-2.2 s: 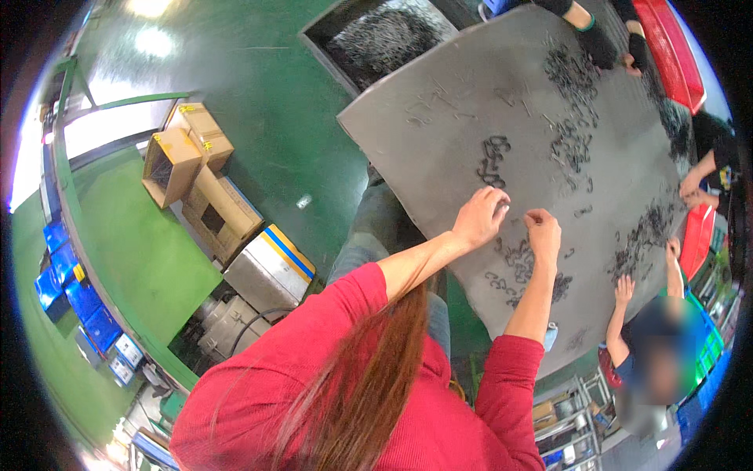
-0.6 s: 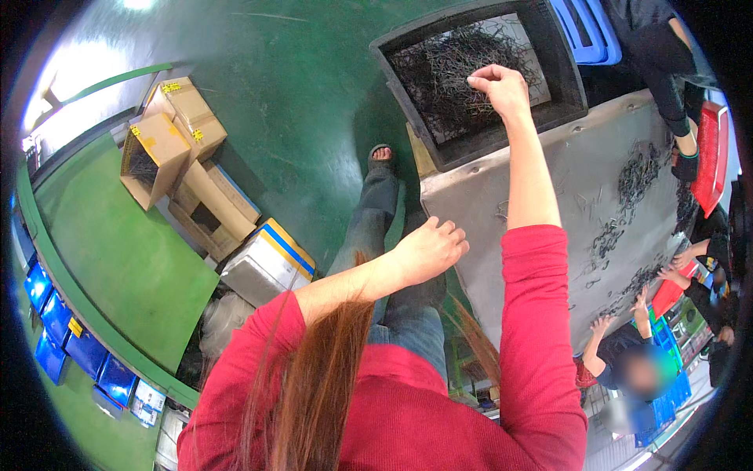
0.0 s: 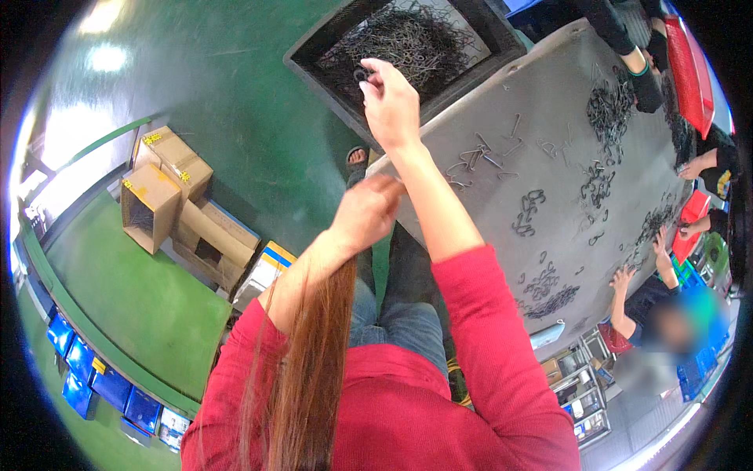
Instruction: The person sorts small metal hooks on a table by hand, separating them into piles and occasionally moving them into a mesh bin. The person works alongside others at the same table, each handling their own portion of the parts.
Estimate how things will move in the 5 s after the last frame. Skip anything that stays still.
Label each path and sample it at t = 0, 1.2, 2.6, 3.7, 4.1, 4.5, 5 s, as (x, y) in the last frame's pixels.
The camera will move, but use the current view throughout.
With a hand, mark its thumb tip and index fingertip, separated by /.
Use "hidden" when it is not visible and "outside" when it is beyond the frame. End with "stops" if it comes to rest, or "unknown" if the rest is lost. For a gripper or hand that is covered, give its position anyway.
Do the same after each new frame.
black metal hook: (361, 74) (521, 246) hidden hidden hidden hidden hidden
bunch of thin wire hooks: (482, 159) (482, 159) (482, 159) (482, 159) (482, 159) (481, 150) (486, 142)
left hand: (393, 200)/(403, 186) (388, 48)/(398, 35) (384, 73)/(396, 42) (525, 213)/(540, 185) (563, 170)/(579, 148) (504, 129)/(510, 99) (487, 166)/(511, 151)
right hand: (367, 85)/(368, 71) (521, 246)/(522, 239) (496, 221)/(497, 212) (539, 284)/(543, 277) (545, 295)/(548, 289) (542, 297)/(544, 291) (541, 289)/(543, 283)

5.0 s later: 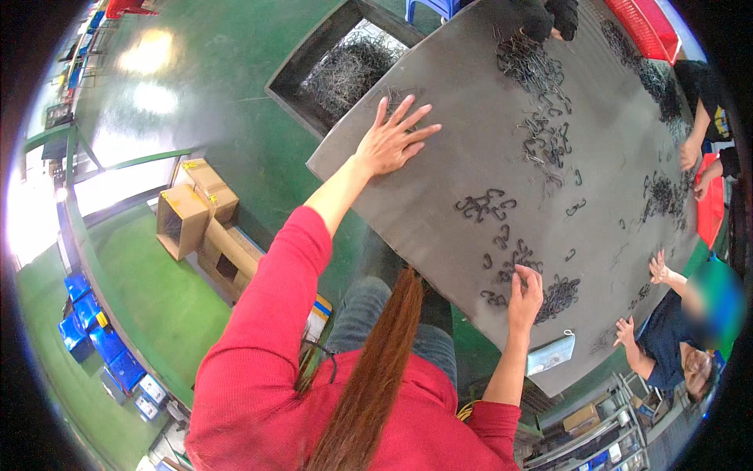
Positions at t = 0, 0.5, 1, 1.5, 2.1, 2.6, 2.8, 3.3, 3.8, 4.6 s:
small pile of black hooks: (485, 205) (491, 206) (530, 263) hidden hidden hidden hidden hidden hidden hidden
tangled bunch of hooks: hidden hidden hidden (529, 157) (480, 171) (507, 174) (503, 174) stops
black metal hook: hidden hidden hidden hidden (458, 125) (498, 111) (492, 111) (455, 127) (468, 134) hidden
left hand: (419, 144)/(437, 124) (365, 64)/(365, 37) (433, 99)/(450, 73) (484, 136)/(497, 113) (453, 130)/(462, 115) (493, 116)/(495, 103) (491, 114)/(491, 104) (442, 101)/(439, 102) (462, 130)/(459, 128) (516, 156)/(509, 146)
right hand: (516, 276)/(518, 268) (437, 195)/(459, 172) (536, 246)/(557, 243) (515, 165)/(531, 155) (496, 166)/(496, 157) (531, 126)/(531, 124) (518, 161)/(524, 154) (541, 167)/(538, 169) (550, 142)/(543, 135) (540, 154)/(546, 156)

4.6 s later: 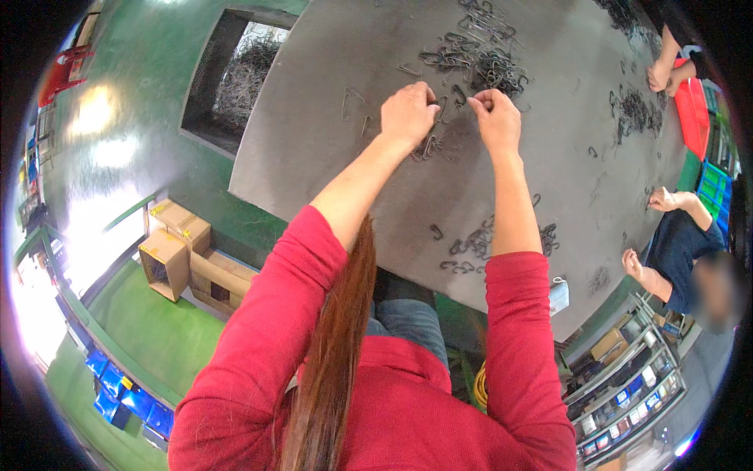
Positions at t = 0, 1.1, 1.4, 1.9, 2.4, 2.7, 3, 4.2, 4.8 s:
black metal hook: hidden hidden hidden (363, 132) (392, 150) (365, 132) hidden hidden hidden
black metal hook: hidden hidden hidden hidden (426, 128) (461, 197) hidden hidden hidden
bunch of thin wire hooks: hidden hidden hidden hidden (435, 149) (435, 149) (435, 149) (295, 90) hidden
left hand: (437, 109)/(427, 100) (458, 201)/(454, 192) (422, 176)/(423, 155) (364, 138)/(363, 132) (390, 157)/(389, 155) (355, 134)/(348, 129) (431, 187)/(423, 174) (347, 121)/(349, 90) (244, 94)/(229, 72)
right hand: (468, 99)/(477, 98) (484, 197)/(490, 191) (455, 178)/(461, 171) (428, 130)/(434, 129) (422, 121)/(432, 121) (459, 192)/(469, 193) (473, 232)/(482, 223) (409, 113)/(429, 86) (485, 84)/(512, 72)

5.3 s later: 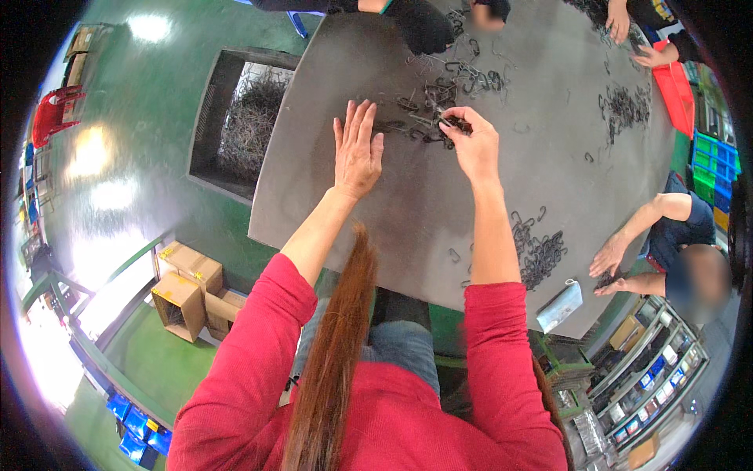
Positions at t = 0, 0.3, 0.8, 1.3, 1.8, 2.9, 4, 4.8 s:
tangled bunch of hooks: (451, 124) (484, 129) (527, 128) (556, 115) hidden hidden hidden hidden
handful of black hooks: hidden hidden hidden hidden hidden (352, 132) (337, 128) (356, 132)
left hand: (379, 138)/(371, 107) (407, 133)/(408, 102) (397, 167)/(409, 146) (440, 167)/(452, 153) (418, 171)/(419, 165) (354, 149)/(358, 141) (347, 127)/(336, 122) (357, 129)/(357, 119)
right hand: (454, 121)/(457, 109) (499, 122)/(498, 108) (524, 113)/(521, 104) (563, 112)/(562, 95) (451, 149)/(467, 144) (438, 152)/(445, 144) (399, 99)/(409, 98) (448, 115)/(448, 116)

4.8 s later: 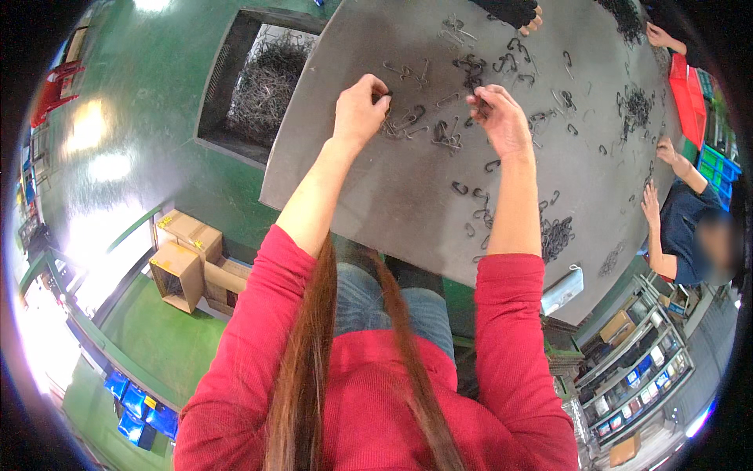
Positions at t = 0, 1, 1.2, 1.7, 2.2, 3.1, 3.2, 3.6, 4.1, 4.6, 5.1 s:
handful of black hooks: (382, 97) (400, 135) (421, 167) hidden hidden hidden hidden hidden hidden hidden hidden
bunch of thin wire hooks: hidden (415, 76) (415, 76) (415, 76) (411, 109) hidden hidden hidden hidden hidden hidden
left hand: (384, 94)/(384, 84) (403, 120)/(406, 120) (430, 157)/(430, 157) (404, 121)/(409, 123) (490, 154)/(499, 128) (277, 75)/(266, 53) (315, 80)/(309, 53) (408, 109)/(399, 79) (400, 108)/(396, 82) (470, 122)/(483, 104) (538, 115)/(543, 105)
right hand: (479, 90)/(479, 91) (443, 127)/(450, 122) (433, 124)/(442, 118) (484, 151)/(487, 150) (513, 223)/(519, 212) (522, 134)/(537, 124) (519, 130)/(545, 126) (554, 103)/(572, 97) (540, 110)/(541, 104) (558, 145)/(567, 139) (571, 85)/(576, 87)

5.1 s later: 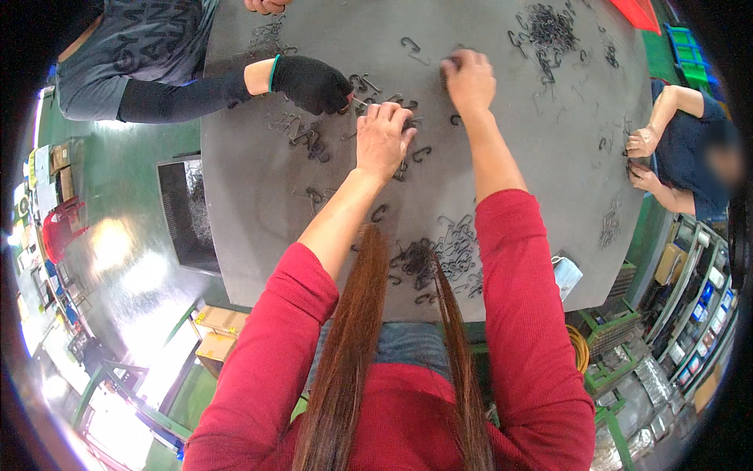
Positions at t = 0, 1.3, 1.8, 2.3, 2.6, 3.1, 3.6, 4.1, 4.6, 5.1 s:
black metal hook: hidden hidden (359, 135) (358, 146) (344, 154) hidden hidden hidden hidden hidden
left hand: (410, 130)/(408, 116) (348, 139)/(351, 139) (362, 143)/(350, 133) (353, 154)/(351, 149) (340, 163)/(341, 151) (362, 149)/(351, 137) (358, 154)/(357, 144) (390, 142)/(390, 131) (410, 183)/(408, 173) (349, 210)/(347, 203)
right hand: (443, 65)/(453, 62) (407, 110)/(415, 102) (412, 64)/(412, 60) (439, 138)/(448, 132) (423, 178)/(421, 169) (422, 163)/(421, 158) (411, 136)/(411, 125) (405, 166)/(414, 160) (456, 128)/(460, 115) (388, 207)/(388, 202)

